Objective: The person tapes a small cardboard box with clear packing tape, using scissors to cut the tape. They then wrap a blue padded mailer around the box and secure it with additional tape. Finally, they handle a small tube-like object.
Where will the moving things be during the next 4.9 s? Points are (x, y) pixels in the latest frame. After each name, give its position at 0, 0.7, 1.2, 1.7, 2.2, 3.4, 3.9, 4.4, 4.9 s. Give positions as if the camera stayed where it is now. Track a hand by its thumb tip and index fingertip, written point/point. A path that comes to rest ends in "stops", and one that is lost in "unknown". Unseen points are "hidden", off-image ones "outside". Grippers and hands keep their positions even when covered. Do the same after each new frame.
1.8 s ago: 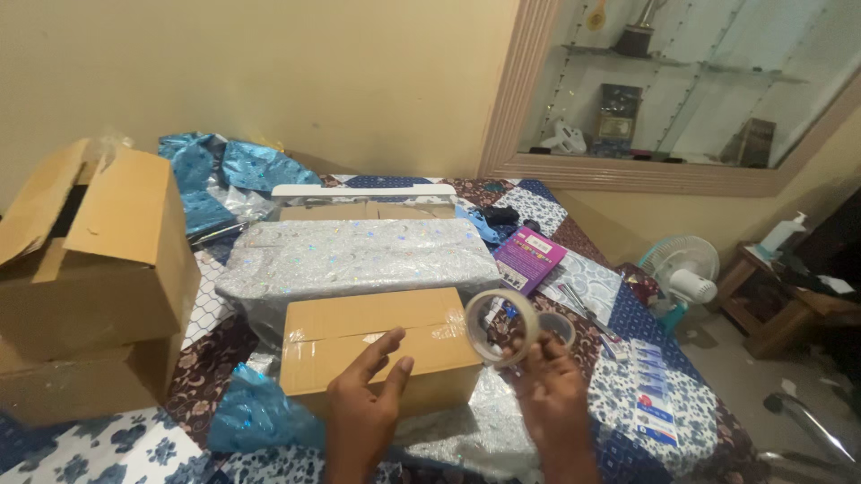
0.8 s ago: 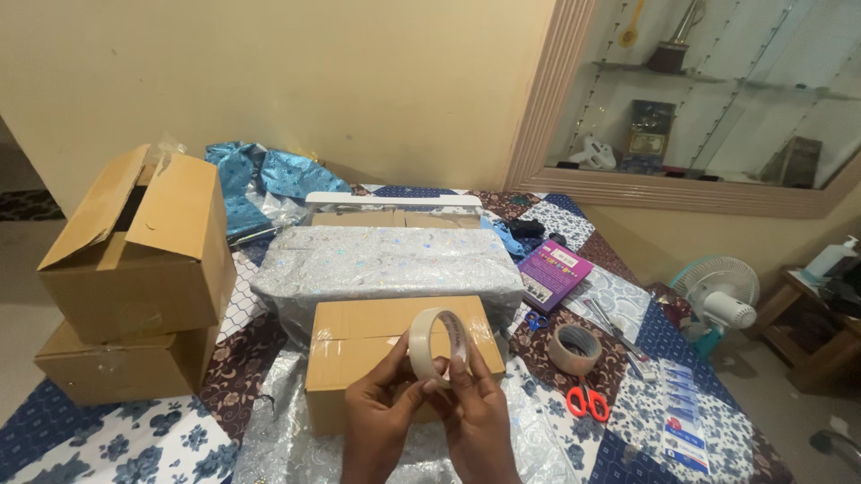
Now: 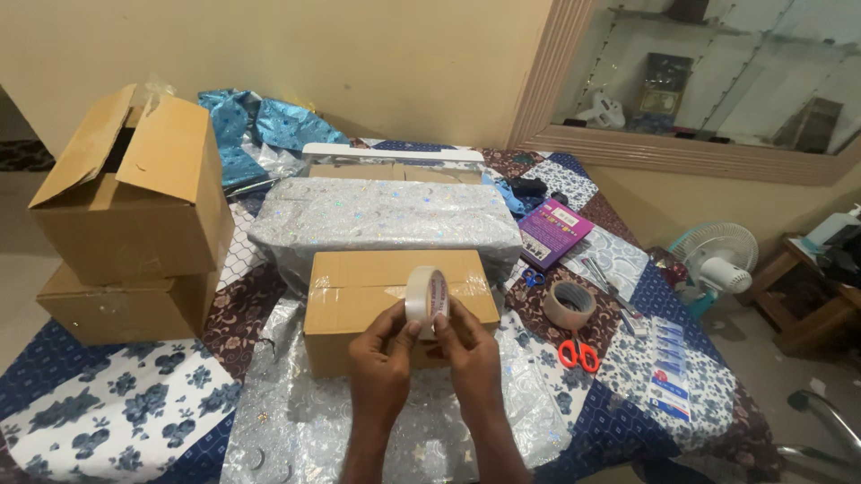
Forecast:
clear tape roll: (426, 300) (413, 306) (412, 306) (440, 315) (420, 322) (421, 329) (421, 329) (415, 333) (413, 330)
left hand: (414, 323)/(412, 299) (423, 338)/(417, 321) (421, 342)/(421, 325) (432, 360)/(430, 338) (425, 355)/(435, 334) (410, 352)/(429, 335) (410, 359)/(428, 331) (404, 357)/(420, 339) (411, 357)/(421, 332)
right hand: (440, 319)/(442, 297) (437, 335)/(423, 331) (433, 354)/(418, 337) (440, 345)/(434, 324) (424, 379)/(410, 359) (424, 384)/(414, 362) (420, 384)/(414, 362) (414, 389)/(407, 363) (413, 384)/(408, 349)

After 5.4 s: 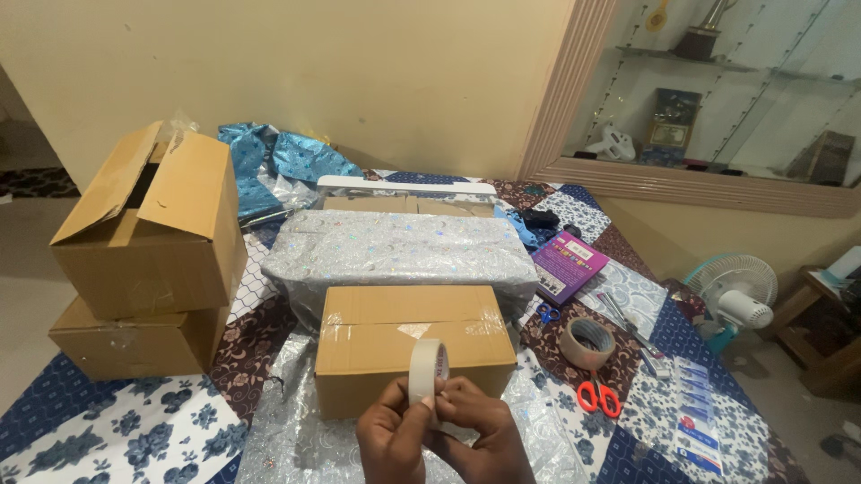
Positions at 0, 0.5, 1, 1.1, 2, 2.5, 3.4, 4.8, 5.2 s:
clear tape roll: (428, 376) (430, 376) (426, 379) (424, 383) (425, 387) (451, 384) (462, 396) (480, 405) (488, 408)
left hand: (424, 401)/(434, 388) (425, 408)/(438, 384) (420, 405)/(433, 396) (410, 389)/(436, 399) (388, 381)/(435, 392) (431, 393)/(418, 375) (425, 403)/(421, 393) (423, 389)/(433, 402) (417, 388)/(431, 401)
right hand: (421, 440)/(417, 408) (421, 438)/(420, 408) (423, 444)/(423, 424) (422, 447)/(435, 432) (425, 451)/(422, 423) (457, 434)/(450, 398) (476, 444)/(464, 408) (498, 444)/(484, 410) (513, 439)/(497, 413)

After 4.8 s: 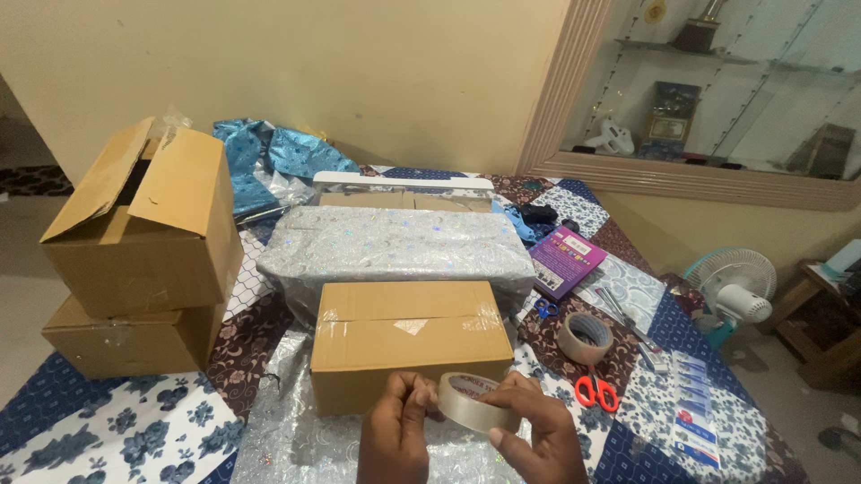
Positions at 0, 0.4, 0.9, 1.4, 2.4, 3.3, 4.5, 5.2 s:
clear tape roll: (478, 402) (486, 405) (486, 411) (464, 402) (465, 398) (455, 378) (427, 388) (417, 419)
orange-handled scissors: (595, 384) (595, 384) (595, 384) (595, 384) (594, 390) (558, 412) (457, 385) (468, 409)
left hand: (421, 386)/(431, 398) (415, 385)/(428, 398) (459, 412)/(472, 410) (472, 412)/(467, 395) (455, 404)/(464, 395) (444, 401)/(451, 381) (411, 382)/(411, 378) (400, 390)/(399, 381)
right hand: (496, 441)/(482, 407) (511, 436)/(495, 409) (541, 400)/(500, 381) (522, 386)/(513, 365) (592, 401)/(614, 394) (553, 428)/(556, 377) (452, 424)/(467, 356) (489, 448)/(478, 383)

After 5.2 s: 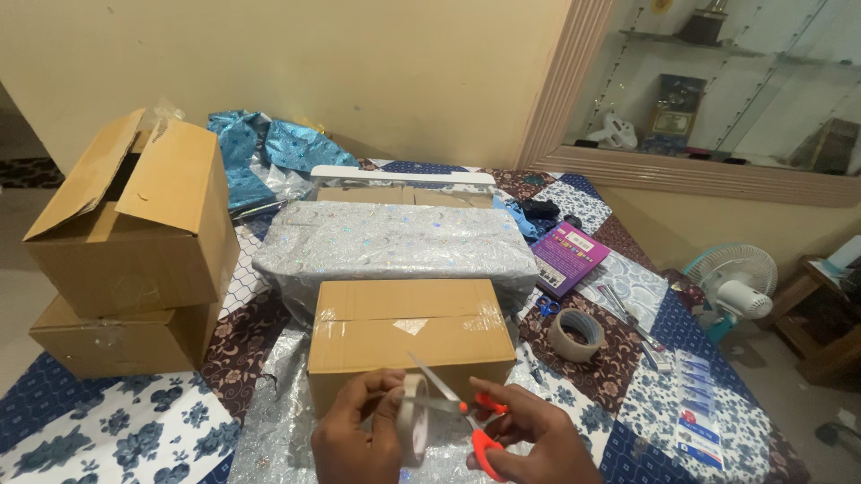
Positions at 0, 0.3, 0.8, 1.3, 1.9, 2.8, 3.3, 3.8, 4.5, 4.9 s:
clear tape roll: (413, 419) (401, 420) (402, 419) (415, 425) (402, 424) (446, 440) (440, 433) (398, 439) (418, 464) (406, 459)
orange-handled scissors: (465, 410) (479, 433) (467, 434) (455, 439) (515, 443) (458, 373) (456, 375) (485, 424) (465, 441) (468, 443)
left hand: (396, 390)/(395, 380) (396, 401)/(392, 393) (410, 412)/(404, 403) (412, 423)/(410, 411) (396, 392)/(394, 389) (432, 395)/(432, 393) (424, 393)/(422, 391) (394, 399)/(390, 397) (407, 417)/(407, 412) (406, 417)/(405, 412)
right hand: (487, 448)/(475, 381) (508, 466)/(486, 402) (495, 464)/(474, 407) (484, 467)/(464, 410) (517, 466)/(505, 410) (452, 404)/(468, 357) (462, 410)/(468, 361) (509, 455)/(495, 403) (491, 466)/(474, 416) (498, 468)/(478, 414)

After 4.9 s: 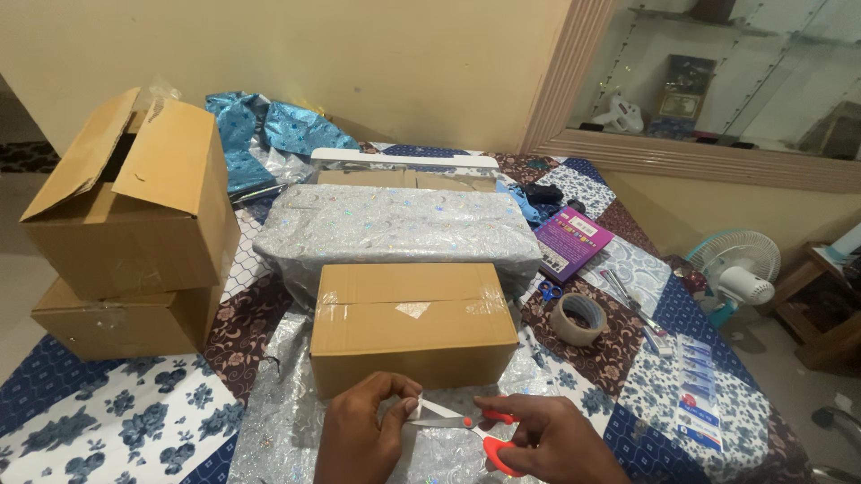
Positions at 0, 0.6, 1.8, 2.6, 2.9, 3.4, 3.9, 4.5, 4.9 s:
clear tape roll: (409, 441) hidden hidden hidden hidden (415, 424) (446, 422) stops
orange-handled scissors: (471, 425) (465, 424) (465, 422) (461, 421) (460, 412) (473, 407) (515, 405) (589, 387) (590, 387)
cut strip of clear tape: hidden hidden hidden hidden hidden (405, 380) (444, 400) (455, 419) (454, 404)
left hand: (409, 399)/(407, 395) (413, 401)/(412, 393) (409, 396)/(407, 393) (410, 393)/(410, 396) (413, 387)/(412, 382) (402, 377)/(405, 377) (444, 400)/(445, 405) (457, 419)/(453, 422) (451, 404)/(452, 404)
right hand: (500, 450)/(481, 397) (490, 449)/(472, 396) (489, 448)/(472, 398) (483, 444)/(470, 397) (481, 437)/(475, 398) (495, 432)/(492, 391) (535, 431)/(535, 393) (601, 412)/(607, 391) (598, 406)/(607, 399)

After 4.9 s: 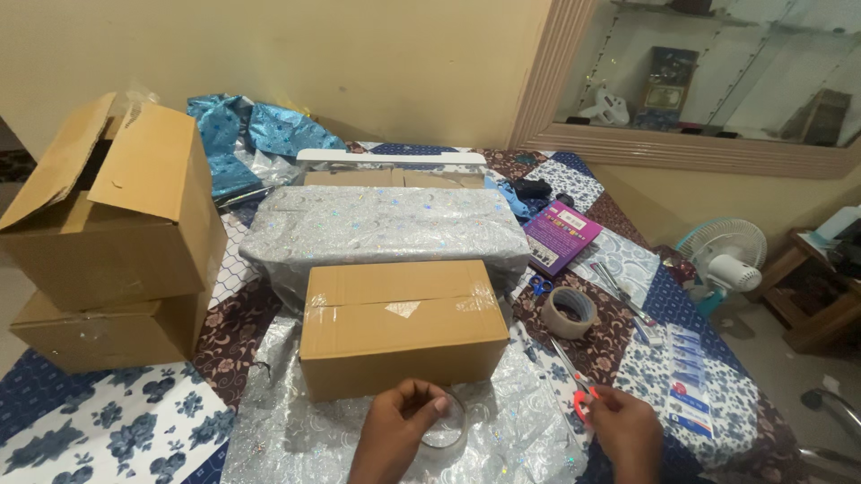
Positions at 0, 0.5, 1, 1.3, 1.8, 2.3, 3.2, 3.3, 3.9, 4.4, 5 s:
cut strip of clear tape: (443, 403) (410, 359) (405, 353) (403, 352) (403, 327) (399, 302) (396, 304) stops
left hand: (440, 404)/(441, 404) (413, 357)/(408, 356) (410, 352)/(402, 343) (410, 351)/(401, 341) (402, 332)/(397, 336) (387, 294)/(380, 296) stops
right hand: (587, 399)/(596, 392) (534, 377)/(541, 368) (527, 376)/(532, 365) (505, 372)/(506, 361) (455, 340)/(456, 327) (410, 295)/(416, 286) (411, 297)/(416, 291) (410, 295)/(414, 287) (410, 299)/(409, 289) (407, 303)/(409, 288) (400, 311)/(401, 304)

